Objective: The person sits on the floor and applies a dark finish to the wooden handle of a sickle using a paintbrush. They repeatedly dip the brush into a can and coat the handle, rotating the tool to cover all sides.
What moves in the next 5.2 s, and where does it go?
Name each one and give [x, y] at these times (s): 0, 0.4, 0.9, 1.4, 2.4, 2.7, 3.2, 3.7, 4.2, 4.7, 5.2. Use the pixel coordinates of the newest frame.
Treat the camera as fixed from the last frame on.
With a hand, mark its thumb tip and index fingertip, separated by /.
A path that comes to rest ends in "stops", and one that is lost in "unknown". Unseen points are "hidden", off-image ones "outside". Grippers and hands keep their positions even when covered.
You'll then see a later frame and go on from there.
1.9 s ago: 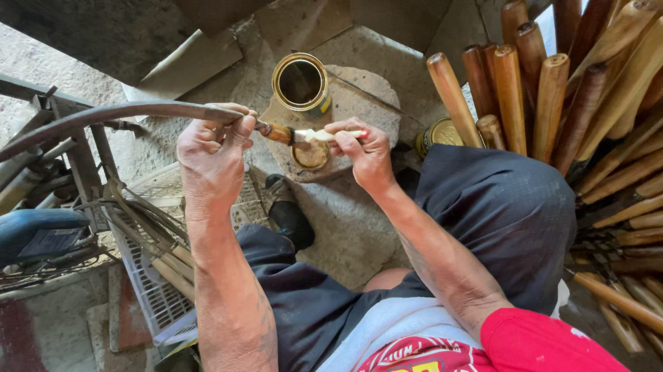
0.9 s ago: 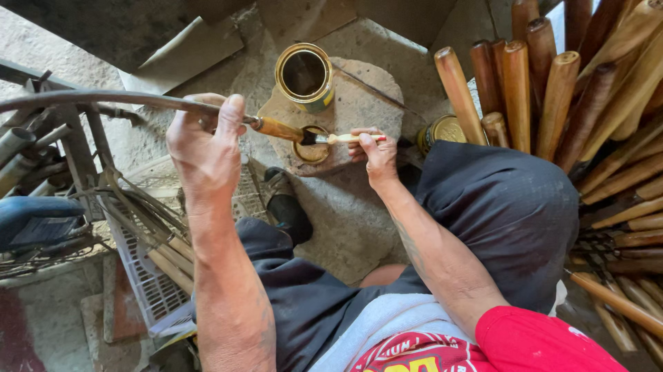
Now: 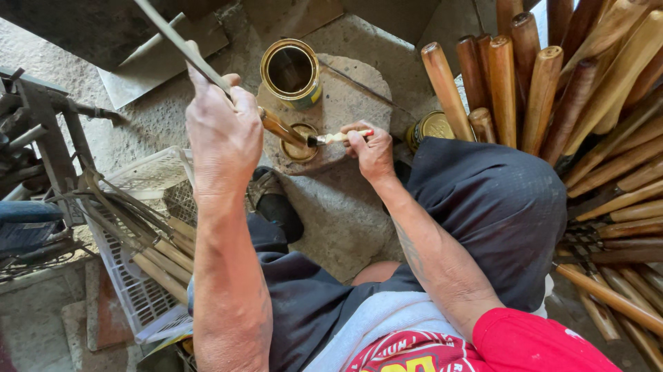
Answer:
sickle with wooden handle: [212, 75] [213, 84] [236, 88] [221, 83] [246, 70] [247, 67] [236, 72] [203, 89] [190, 95] [176, 101] [182, 101]
small paintbrush with pale handle: [338, 137] [334, 135] [335, 136] [343, 101] [351, 54] [360, 57] [351, 53] [340, 117] [319, 129] [339, 144] [337, 142]
left hand: [234, 86]/[179, 36] [259, 116]/[244, 96] [256, 114]/[247, 97] [242, 108]/[240, 105] [259, 89]/[254, 94] [260, 85]/[254, 88] [254, 89]/[244, 92] [221, 98]/[213, 100] [211, 102]/[205, 106] [192, 94]/[186, 98] [195, 101]/[191, 103]
right hand: [350, 129]/[343, 128] [353, 128]/[344, 127] [349, 129]/[341, 129] [374, 98]/[362, 96] [362, 37]/[356, 42] [376, 38]/[368, 42] [372, 42]/[363, 45] [387, 115]/[373, 111] [355, 124]/[343, 120] [358, 137]/[351, 134] [352, 139]/[344, 136]

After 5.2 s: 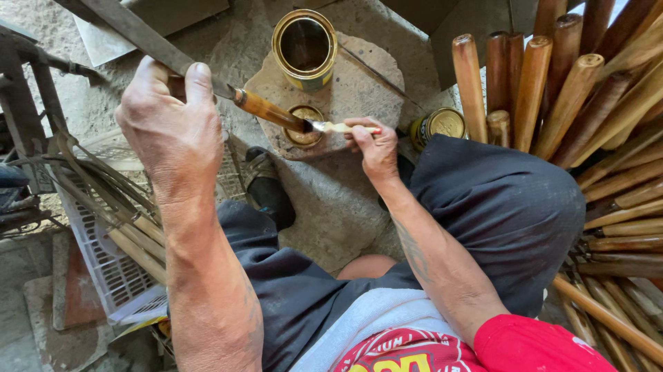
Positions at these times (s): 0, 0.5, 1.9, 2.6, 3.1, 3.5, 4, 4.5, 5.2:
sickle with wooden handle: [181, 64] [214, 63] [178, 79] [202, 80] [195, 82] [184, 104] [184, 101] [174, 107] [166, 116]
small paintbrush with pale handle: [340, 128] [326, 124] [319, 117] [336, 128] [343, 105] [339, 113] [322, 115] [328, 131] [329, 128]
left hand: [196, 66]/[192, 67] [244, 83]/[237, 74] [209, 83]/[195, 75] [243, 85]/[239, 70] [246, 101]/[249, 85] [244, 123]/[246, 106] [238, 102]/[229, 89] [222, 110]/[213, 88] [201, 114]/[177, 90]
right hand: [356, 126]/[347, 122] [339, 121]/[329, 119] [355, 113]/[340, 111] [361, 119]/[350, 117] [387, 108]/[373, 104] [381, 112]/[367, 109] [371, 113]/[356, 110] [352, 122]/[342, 121] [344, 123]/[335, 122]

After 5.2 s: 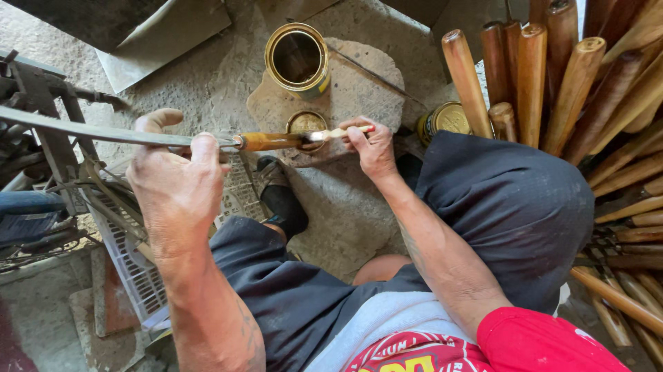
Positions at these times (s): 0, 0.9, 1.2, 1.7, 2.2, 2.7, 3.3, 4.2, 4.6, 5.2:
sickle with wooden handle: [171, 141] [221, 117] [254, 97] [260, 108] [211, 85] [229, 91] [223, 90] [221, 78] [200, 85] [194, 101]
small paintbrush with pale handle: [334, 133] [352, 116] [352, 119] [351, 120] [342, 124] [333, 122] [338, 104] [345, 112] [342, 107] [336, 110]
left hand: [202, 136]/[179, 116] [249, 132]/[245, 120] [274, 111]/[261, 103] [276, 122]/[277, 115] [238, 100]/[230, 98] [254, 111]/[253, 99] [253, 106]/[246, 91] [265, 88]/[247, 84] [264, 94]/[244, 97] [244, 88]/[233, 94]
right hand: [348, 127]/[339, 126] [367, 113]/[359, 111] [367, 111]/[359, 110] [365, 114]/[357, 114] [356, 117]/[348, 115] [346, 120]/[336, 119] [387, 98]/[371, 94] [385, 104]/[373, 102] [384, 103]/[372, 100] [378, 104]/[365, 101]

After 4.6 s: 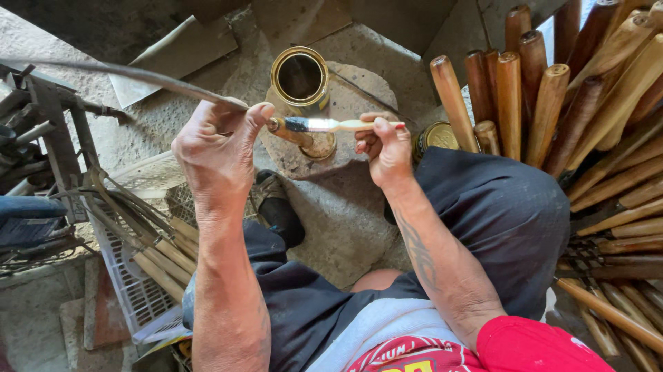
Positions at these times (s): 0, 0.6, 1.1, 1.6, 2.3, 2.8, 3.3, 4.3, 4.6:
sickle with wooden handle: [212, 98] [206, 113] [196, 111] [200, 114] [240, 108] [206, 115] [217, 112] [191, 118] [186, 110]
small paintbrush with pale handle: [340, 125] [334, 127] [343, 139] [344, 143] [338, 130] [339, 128] [335, 127] [347, 142] [350, 144]
left hand: [270, 107]/[252, 110] [252, 102]/[242, 108] [230, 97]/[228, 102] [237, 104]/[233, 101] [286, 114]/[276, 110] [246, 121]/[234, 95] [249, 128]/[247, 100] [215, 127]/[209, 119] [209, 118]/[198, 104]
right hand: [379, 122]/[368, 119] [374, 122]/[361, 119] [366, 130]/[358, 127] [361, 133]/[355, 132] [368, 129]/[357, 126] [379, 120]/[368, 118] [380, 121]/[366, 120] [369, 131]/[361, 131] [367, 132]/[359, 133]

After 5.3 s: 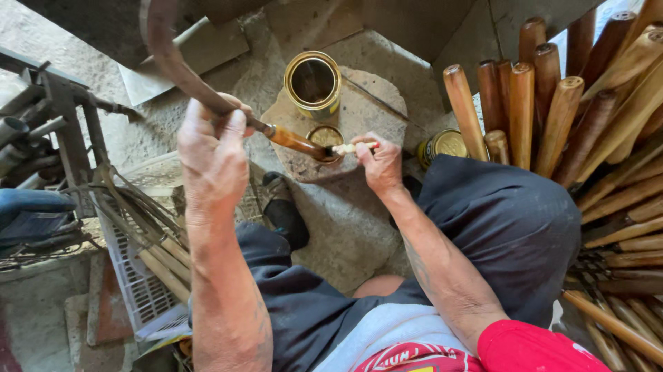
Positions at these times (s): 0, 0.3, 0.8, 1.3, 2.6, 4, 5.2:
sickle with wooden handle: [212, 101] [239, 98] [257, 98] [266, 98] [193, 108] [244, 101] [214, 107]
small paintbrush with pale handle: [348, 149] [344, 139] [348, 118] [359, 120] [355, 148] [351, 122] [359, 146]
left hand: [240, 112]/[239, 105] [259, 113]/[258, 104] [281, 98]/[270, 98] [284, 107]/[275, 99] [212, 109]/[201, 95] [272, 110]/[269, 99] [242, 99]/[239, 102]
right hand: [359, 142]/[352, 142] [356, 136]/[347, 134] [388, 115]/[375, 112] [395, 113]/[382, 110] [368, 141]/[361, 142] [391, 113]/[378, 113] [378, 134]/[369, 135]

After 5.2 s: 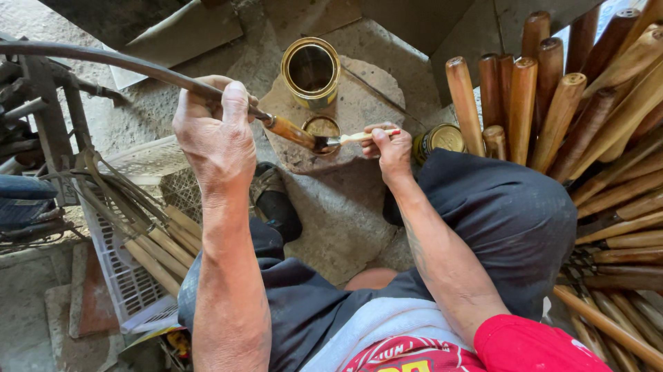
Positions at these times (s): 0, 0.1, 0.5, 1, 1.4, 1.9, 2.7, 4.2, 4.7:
sickle with wooden handle: [207, 91] [208, 90] [213, 92] [234, 90] [238, 90] [224, 78] [271, 91] [301, 60] [265, 62]
small paintbrush with pale handle: [354, 137] [355, 140] [349, 143] [342, 126] [355, 114] [358, 122] [361, 119] [370, 101] [360, 112]
left hand: [237, 84]/[233, 86] [238, 87]/[236, 88] [244, 93]/[239, 78] [256, 106]/[243, 63] [260, 102]/[240, 59] [262, 89]/[244, 72] [286, 72]/[277, 50] [306, 77]/[305, 71] [284, 78]/[273, 88]
right hand: [374, 126]/[365, 127] [374, 127]/[365, 127] [358, 136]/[351, 137] [366, 122]/[354, 120] [389, 113]/[375, 109] [386, 114]/[375, 111] [384, 110]/[376, 108] [416, 104]/[403, 101] [400, 108]/[388, 104]

